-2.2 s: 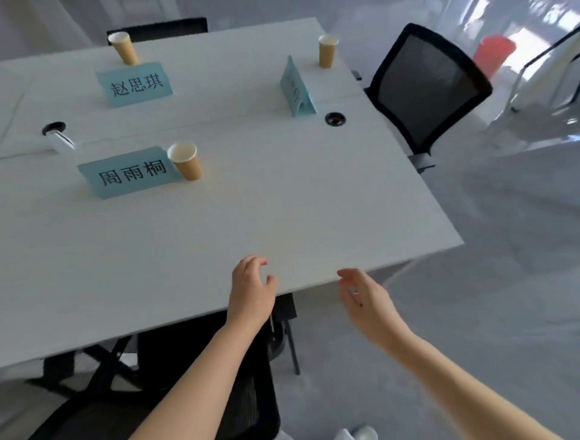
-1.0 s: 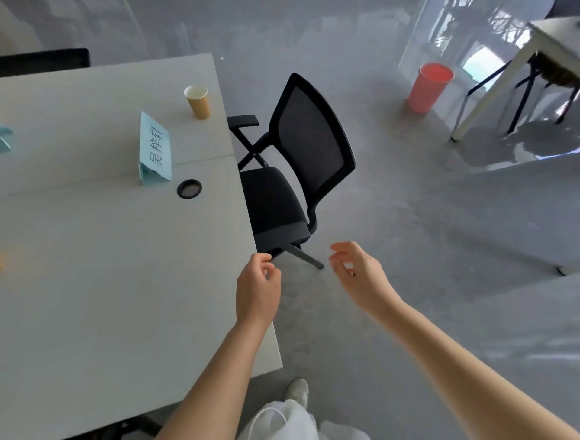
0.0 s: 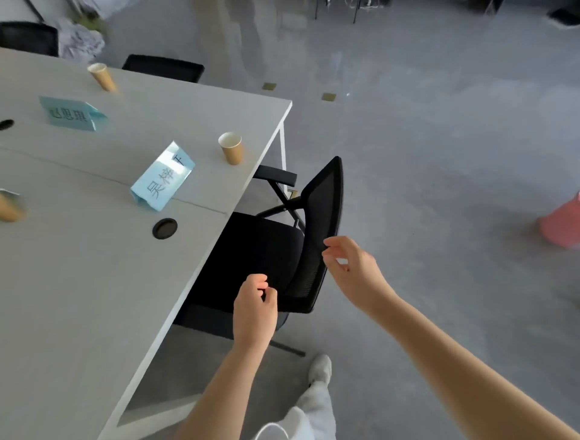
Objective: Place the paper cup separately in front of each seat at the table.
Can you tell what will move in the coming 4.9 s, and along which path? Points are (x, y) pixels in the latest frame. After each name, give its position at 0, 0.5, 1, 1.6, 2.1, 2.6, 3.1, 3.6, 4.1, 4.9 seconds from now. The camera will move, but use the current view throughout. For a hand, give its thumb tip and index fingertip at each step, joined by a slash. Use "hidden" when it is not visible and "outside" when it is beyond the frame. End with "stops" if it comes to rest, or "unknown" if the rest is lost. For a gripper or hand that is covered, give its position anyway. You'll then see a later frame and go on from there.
brown paper cup: (232, 148) (232, 148) (232, 148) (232, 148) (193, 139) (190, 147) stops
left hand: (266, 286)/(266, 275) (267, 207)/(260, 203) (259, 178)/(248, 179) (216, 182)/(201, 179) (218, 183)/(203, 180) (218, 183)/(203, 180) (254, 166)/(239, 163) (333, 99)/(328, 96) (312, 75)/(307, 73) (240, 44)/(237, 44)
right hand: (328, 253)/(324, 241) (303, 167)/(298, 164) (275, 145)/(272, 138) (234, 157)/(230, 139) (194, 147)/(193, 131) (206, 151)/(202, 140) (279, 130)/(272, 131) (354, 83)/(348, 85) (327, 48)/(321, 51) (245, 22)/(240, 25)

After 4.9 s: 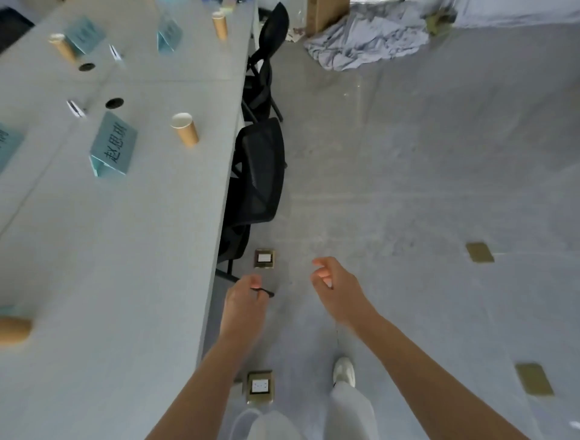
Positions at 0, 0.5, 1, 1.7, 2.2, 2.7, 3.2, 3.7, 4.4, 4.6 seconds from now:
brown paper cup: (185, 129) (185, 129) (185, 129) (185, 129) (181, 128) (133, 105) (122, 111) stops
left hand: (259, 288)/(263, 280) (261, 210)/(258, 205) (225, 154)/(220, 152) (215, 137)/(203, 144) (181, 155)/(162, 162) (172, 158)/(156, 169) (172, 159)/(156, 171) (183, 157)/(169, 166) (248, 44)/(243, 39) (254, 35)/(247, 34)
right hand: (315, 274)/(313, 262) (302, 170)/(299, 168) (238, 111)/(234, 112) (206, 110)/(193, 104) (190, 129)/(170, 120) (135, 110)/(125, 96) (129, 116)/(119, 102) (199, 106)/(191, 106) (263, 19)/(257, 20) (265, 4)/(260, 5)

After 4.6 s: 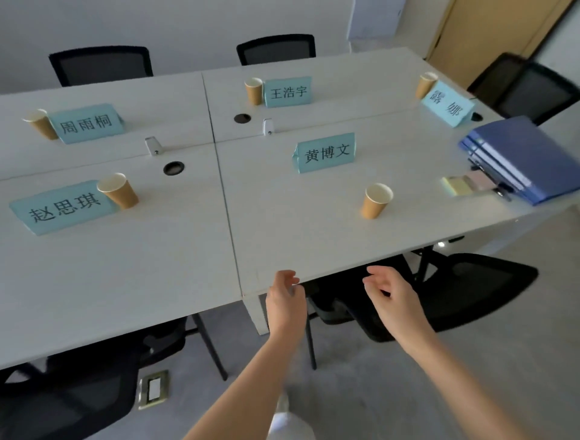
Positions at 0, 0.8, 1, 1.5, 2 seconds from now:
brown paper cup: (376, 201) (376, 201) (376, 201) (375, 196) (378, 148)
left hand: (293, 288)/(295, 273) (356, 224)/(344, 214) (362, 221)/(345, 211) (356, 217)/(338, 204) (350, 197)/(333, 191)
right hand: (367, 282)/(366, 270) (398, 213)/(405, 196) (397, 206)/(398, 186) (382, 205)/(375, 182) (374, 153)/(381, 138)

